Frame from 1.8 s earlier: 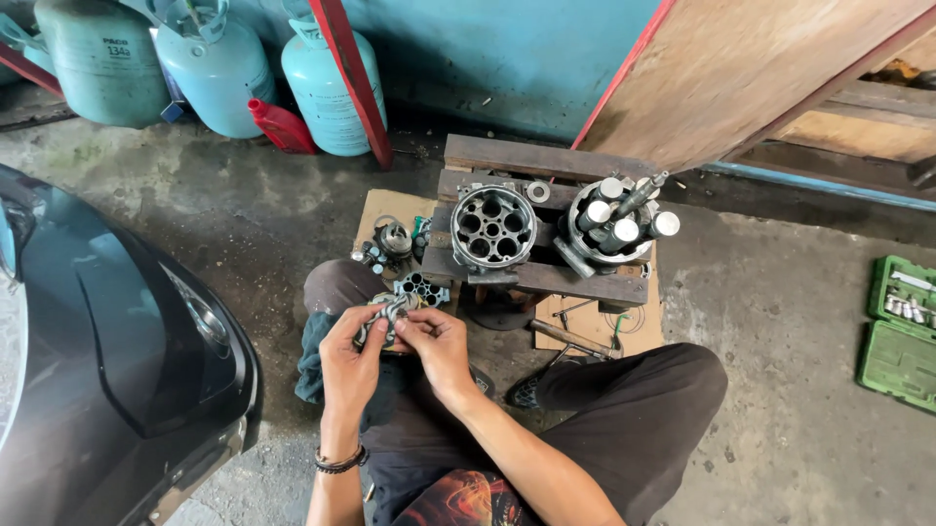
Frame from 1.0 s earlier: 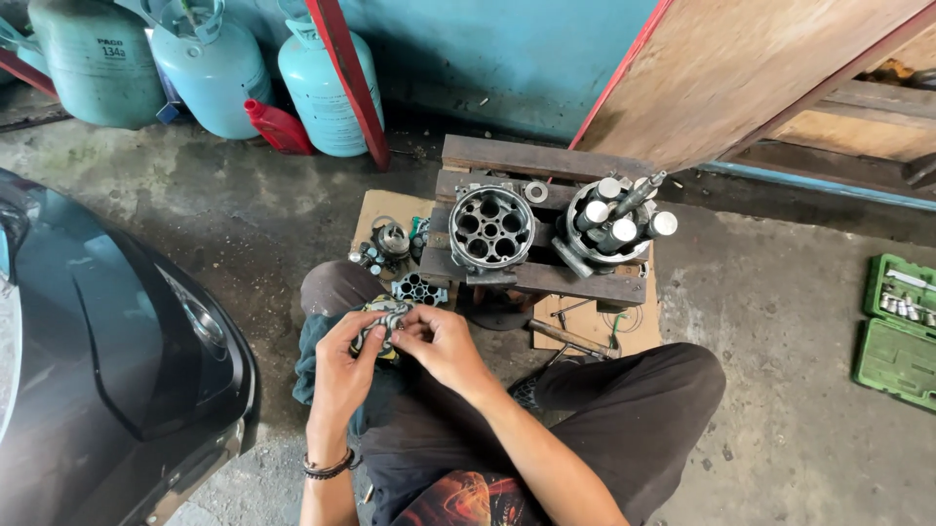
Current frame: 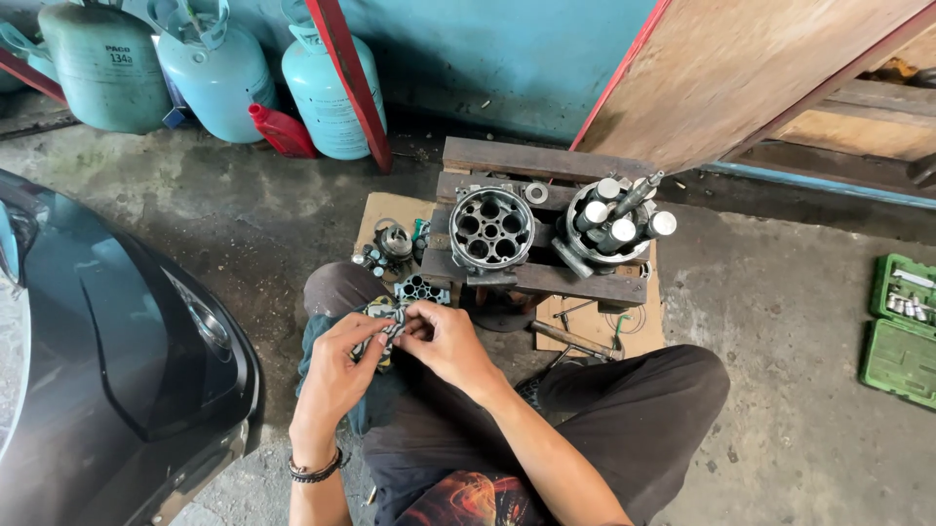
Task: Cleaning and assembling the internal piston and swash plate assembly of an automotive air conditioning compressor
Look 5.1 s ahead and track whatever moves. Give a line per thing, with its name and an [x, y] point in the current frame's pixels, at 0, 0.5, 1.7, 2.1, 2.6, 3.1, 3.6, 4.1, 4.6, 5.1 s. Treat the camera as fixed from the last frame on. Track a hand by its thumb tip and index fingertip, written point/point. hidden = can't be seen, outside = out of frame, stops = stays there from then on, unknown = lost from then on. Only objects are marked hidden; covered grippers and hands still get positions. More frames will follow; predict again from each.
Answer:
round needle thrust bearing: [395, 326] [389, 309] [426, 291] [427, 291] [373, 316] [356, 324] [358, 323] [370, 318] [378, 303] [373, 303]
dark teal rag with yellow print: [339, 361] [337, 352] [363, 348] [368, 345] [353, 359] [353, 365] [354, 367] [358, 363] stops
left hand: [385, 337]/[397, 325] [379, 321]/[387, 305] [330, 318]/[338, 311] [357, 323]/[363, 303] [360, 323]/[371, 315] [351, 326]/[347, 314] [350, 325]/[348, 312] [360, 323]/[367, 327] [365, 312]/[366, 302] [369, 308]/[376, 309]
right hand: [396, 342]/[400, 328] [388, 326]/[395, 308] [439, 288]/[438, 287] [440, 285]/[439, 284] [379, 315]/[387, 318] [366, 333]/[365, 334] [373, 324]/[374, 302] [378, 322]/[380, 318] [393, 307]/[391, 302] [410, 295]/[390, 291]

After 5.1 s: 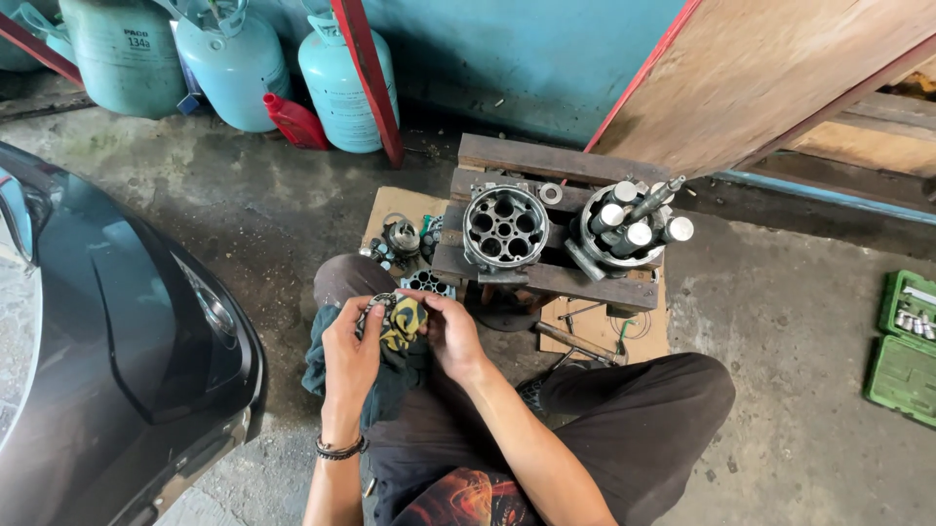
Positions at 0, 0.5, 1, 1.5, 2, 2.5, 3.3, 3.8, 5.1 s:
round needle thrust bearing: [385, 301] [392, 309] [394, 325] [389, 324] [388, 316] [396, 331] [392, 329] [392, 315] [506, 300]
left hand: [381, 306]/[388, 307] [386, 317]/[394, 327] [392, 326]/[392, 326] [388, 327]/[386, 321] [379, 317]/[384, 313] [393, 335]/[396, 331] [382, 330]/[387, 323] [391, 324]/[394, 318] [409, 317]/[405, 300]
right hand: [421, 294]/[402, 290] [397, 316]/[397, 317] [402, 334]/[401, 338] [396, 328]/[392, 328] [390, 329]/[387, 321] [403, 340]/[403, 338] [392, 340]/[396, 339] [401, 319]/[398, 316] [514, 290]/[513, 289]

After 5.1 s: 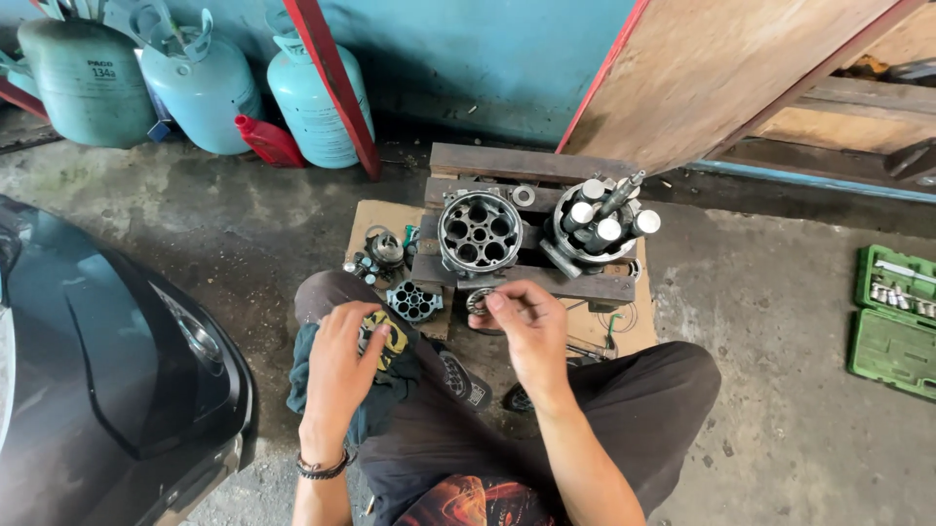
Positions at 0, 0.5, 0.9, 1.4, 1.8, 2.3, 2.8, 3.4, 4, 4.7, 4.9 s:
round needle thrust bearing: [481, 302] [657, 255] [661, 197] [633, 168] [626, 173] [619, 186] hidden hidden hidden hidden hidden
dark teal rag with yellow print: [355, 373] [332, 361] stops
left hand: [388, 327]/[383, 310] [420, 328]/[417, 306] [530, 288]/[537, 265] [632, 198]/[641, 142] [629, 197]/[637, 153] [606, 206]/[615, 178] [589, 210]/[601, 190] [581, 214]/[590, 197] [560, 230]/[584, 210] [614, 337]/[593, 344] [597, 340]/[602, 346]
right hand: [489, 292]/[488, 291] [664, 252]/[664, 246] [674, 194]/[672, 189] [644, 159]/[643, 153] [642, 162]/[635, 159] [648, 171]/[637, 172] [669, 182]/[661, 178] [647, 239]/[633, 209] [623, 243]/[610, 218] [775, 237]/[755, 271] [775, 246]/[756, 267]

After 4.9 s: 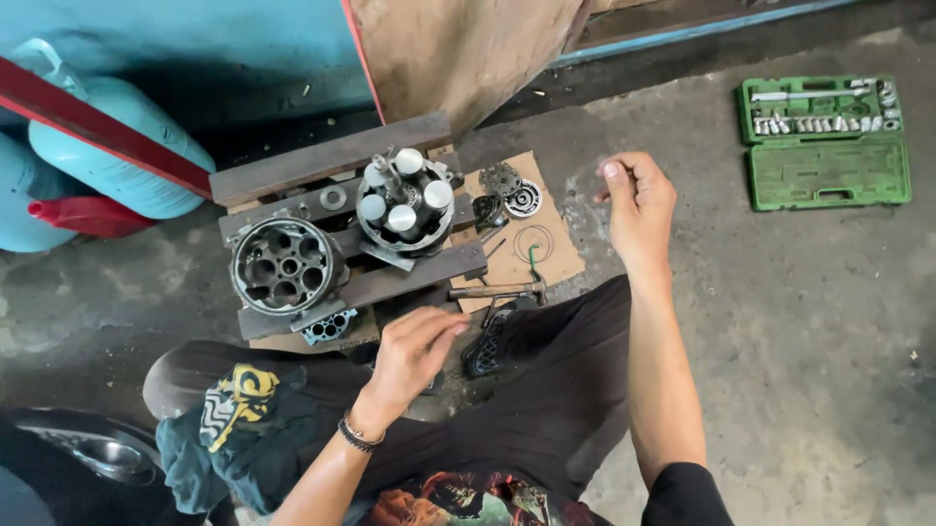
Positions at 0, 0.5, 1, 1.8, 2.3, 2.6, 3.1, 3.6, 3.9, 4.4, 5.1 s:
dark teal rag with yellow print: [241, 434] [241, 434] [241, 434] [241, 434] [225, 448] [230, 443] [225, 439] [226, 441] [216, 435] [229, 431] [239, 429]
flat steel thrust washer: [333, 197] [333, 197] [333, 197] [333, 197] [333, 197] [314, 197] [269, 197] [199, 196] [171, 387] [206, 385] hidden
left hand: [463, 325]/[471, 328] [494, 348]/[493, 341] [497, 330]/[501, 326] [336, 405]/[314, 416] [286, 391]/[268, 370] [219, 394]/[218, 387] [186, 400]/[200, 392] [162, 410]/[176, 402] [165, 418]/[171, 392] [207, 386]/[208, 373] [212, 400]/[225, 392]
right hand: [614, 158]/[606, 184] [620, 173]/[608, 187] [622, 187]/[609, 208] [546, 264]/[537, 263] [320, 164]/[306, 157] [352, 167]/[355, 175] [356, 171]/[361, 170] [223, 195]/[219, 185] [193, 378]/[181, 368] [205, 394]/[192, 390] [216, 400]/[216, 401]

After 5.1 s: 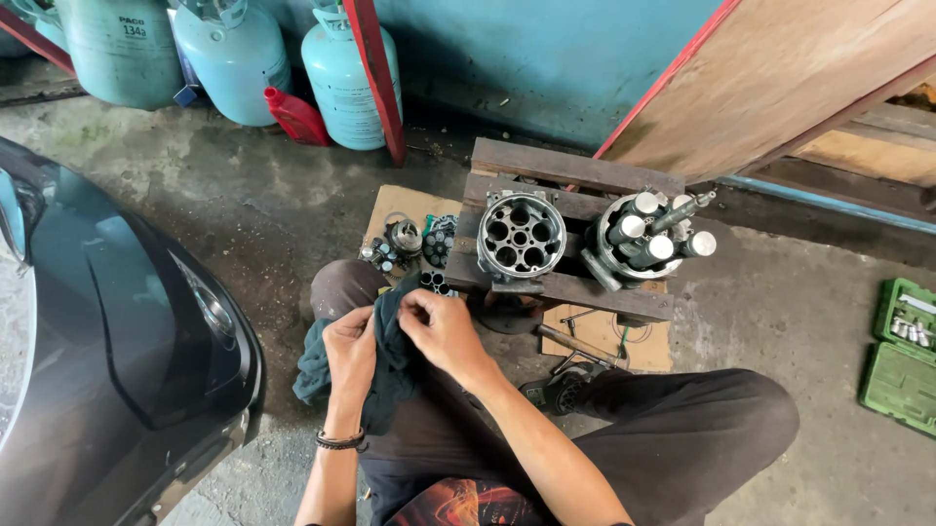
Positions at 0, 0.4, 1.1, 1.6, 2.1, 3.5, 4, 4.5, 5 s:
dark teal rag with yellow print: [374, 348] [377, 352] [379, 352] [379, 355] [377, 355] [373, 353] [389, 340] [416, 342] [452, 354]
left hand: [377, 313]/[389, 312] [384, 311]/[396, 298] [382, 310]/[390, 307] [392, 318]/[405, 310] [380, 310]/[391, 307] [384, 310]/[395, 300] [394, 300]/[412, 300] [429, 294]/[444, 297] [463, 286]/[468, 320]
right hand: [399, 315]/[396, 315] [404, 299]/[397, 301] [398, 312]/[396, 308] [406, 306]/[400, 303] [399, 314]/[390, 306] [403, 306]/[397, 294] [414, 297]/[409, 287] [450, 288]/[451, 280] [487, 313]/[475, 269]

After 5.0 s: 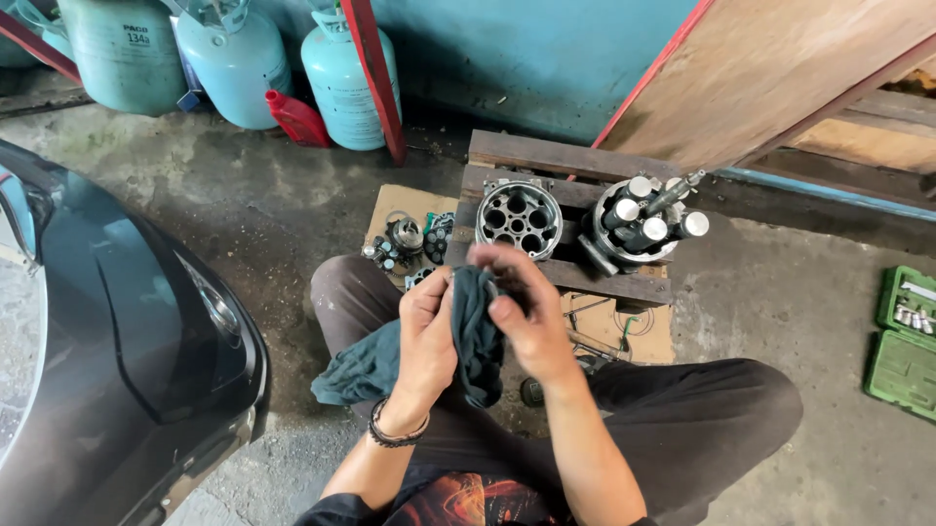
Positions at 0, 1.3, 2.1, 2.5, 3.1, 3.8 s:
dark teal rag with yellow print: [453, 339] [530, 341] [540, 339] [524, 337] [258, 394] [376, 377]
flat steel thrust washer: [488, 285] hidden [569, 301] [567, 298] [702, 242] [669, 286]
left hand: [463, 275]/[468, 308] [542, 295]/[570, 299] [544, 276]/[560, 314] [508, 270]/[526, 298] [206, 326]/[195, 305] [367, 322]/[372, 337]
right hand: [487, 300]/[475, 259] [566, 295]/[566, 290] [583, 304]/[594, 281] [576, 304]/[573, 303] [714, 251]/[720, 243] [676, 287]/[684, 309]

